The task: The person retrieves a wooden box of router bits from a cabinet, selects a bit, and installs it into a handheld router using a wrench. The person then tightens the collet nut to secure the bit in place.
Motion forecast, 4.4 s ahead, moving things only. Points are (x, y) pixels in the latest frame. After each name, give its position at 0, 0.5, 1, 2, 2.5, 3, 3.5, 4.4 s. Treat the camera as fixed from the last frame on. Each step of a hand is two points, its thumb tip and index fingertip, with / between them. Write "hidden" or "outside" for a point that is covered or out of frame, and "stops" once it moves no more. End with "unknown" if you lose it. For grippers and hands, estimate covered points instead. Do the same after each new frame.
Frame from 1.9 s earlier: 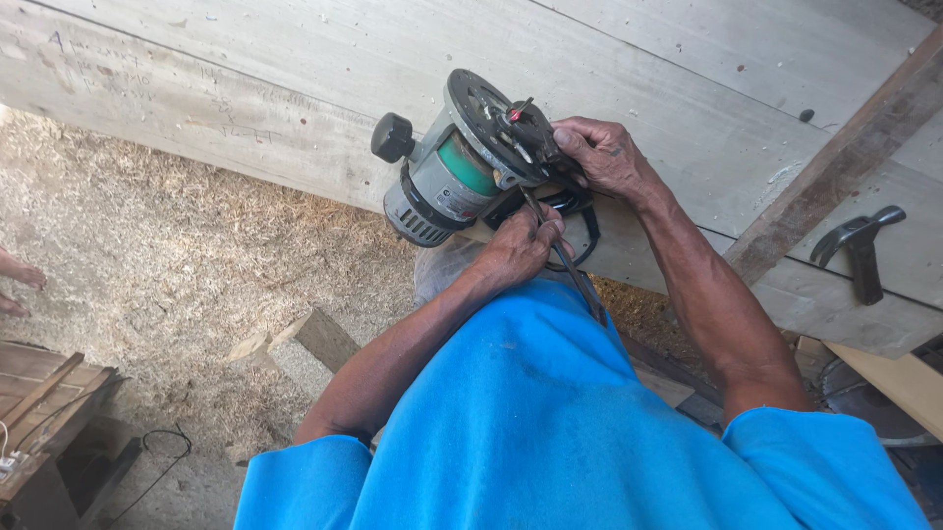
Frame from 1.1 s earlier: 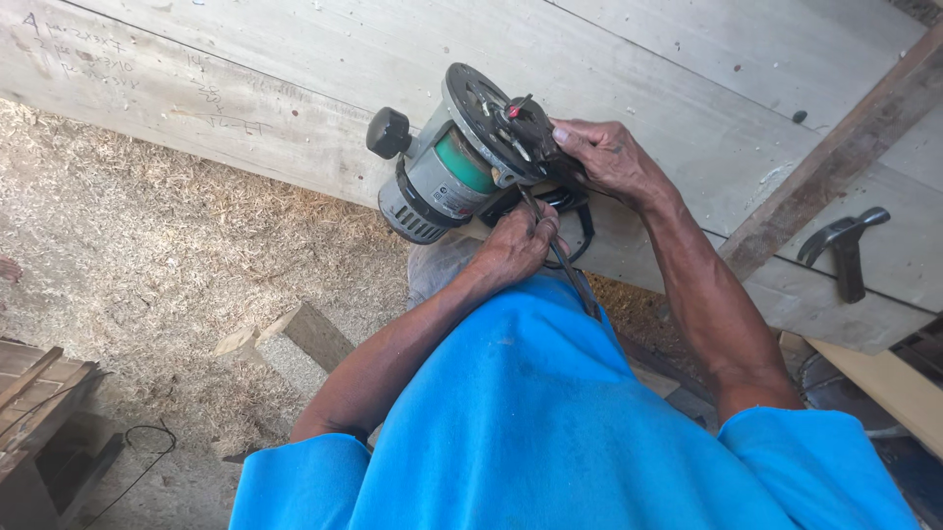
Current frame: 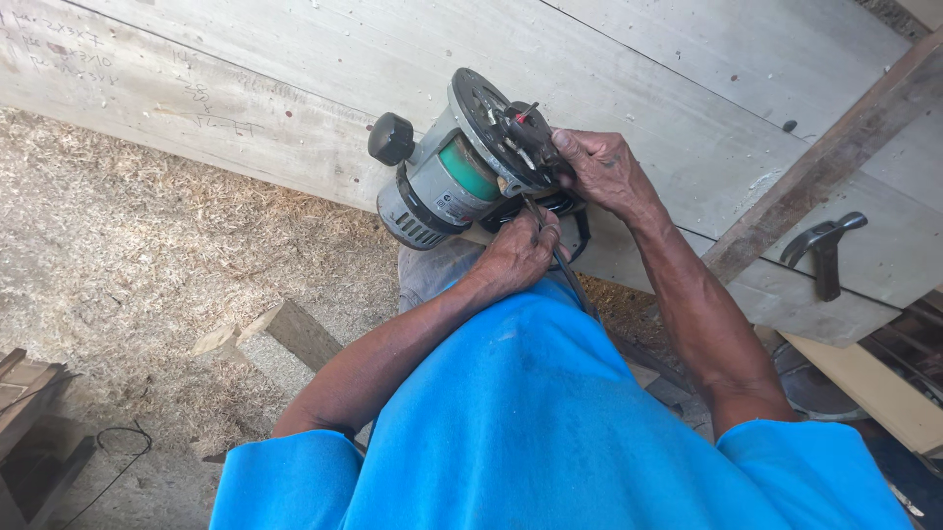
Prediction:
grey and green handheld router: (457, 174) (458, 177) (489, 166) (498, 161) (495, 159) (476, 148) (492, 165) (457, 168)
black wrench: (541, 141) (548, 154) (541, 161) (548, 166) (548, 165) (533, 158) (540, 160) (568, 181)
thin metal rod: (558, 256) (553, 261) (553, 261) (553, 261) (553, 261) (553, 261) (553, 261) (537, 222)
left hand: (552, 229)/(552, 229) (534, 259)/(503, 216) (527, 190)/(477, 101) (520, 203)/(486, 115) (521, 203)/(483, 118) (516, 189)/(461, 91) (508, 201)/(480, 109) (609, 331)/(594, 297)
right hand: (555, 133)/(543, 159) (566, 154)/(554, 134) (560, 154)/(548, 143) (564, 165)/(556, 151) (565, 160)/(555, 145) (548, 152)/(540, 139) (554, 153)/(549, 147) (602, 216)/(595, 220)

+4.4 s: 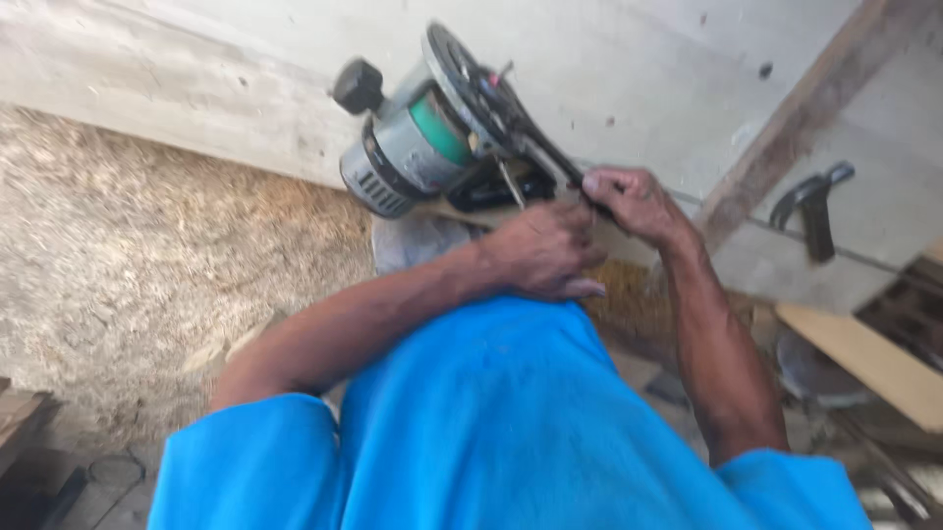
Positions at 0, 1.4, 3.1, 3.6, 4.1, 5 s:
grey and green handheld router: (427, 137) (437, 146) hidden hidden hidden (368, 118)
black wrench: (545, 147) (559, 175) hidden (556, 59) (484, 82) (479, 162)
thin metal rod: (514, 187) (547, 279) hidden hidden hidden (444, 219)
left hand: (596, 294)/(579, 261) (593, 254)/(585, 247) unknown
right hand: (584, 180)/(577, 187) (591, 228)/(597, 212) unknown

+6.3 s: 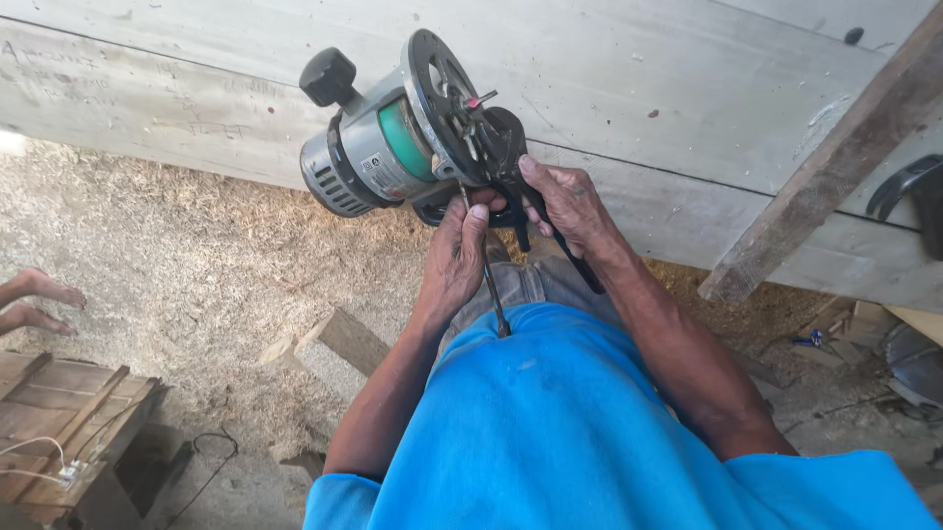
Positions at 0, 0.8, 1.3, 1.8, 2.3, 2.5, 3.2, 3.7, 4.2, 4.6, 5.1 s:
grey and green handheld router: (398, 144) (390, 143) (390, 148) (391, 149) (396, 144) (395, 140) (388, 145) (411, 102) (377, 135) stops
black wrench: (533, 199) (517, 179) (511, 169) (527, 182) (535, 193) (533, 196) (571, 233) (585, 121) (523, 152) (517, 143) (557, 83)
thin metal rod: (486, 265) (484, 261) (485, 258) (496, 253) (501, 223) (502, 225) (518, 211) (518, 136) (494, 160) stops
left hand: (479, 207)/(491, 197) (481, 207)/(493, 195) (486, 205)/(503, 200) (505, 199)/(558, 198) (525, 209)/(561, 219) (526, 216)/(559, 225) (550, 185)/(571, 215) (531, 97)/(565, 147) (448, 222)/(469, 209) (496, 337)/(504, 341) (464, 309)/(466, 305)
right hand: (527, 163)/(519, 200) (511, 134)/(508, 175) (511, 129)/(516, 184) (514, 309)/(553, 226) (514, 316)/(568, 232) (516, 315)/(561, 222) (543, 308)/(562, 243) (562, 196)/(575, 181) (504, 211)/(523, 200) (501, 203)/(517, 187) (559, 123)/(581, 131)

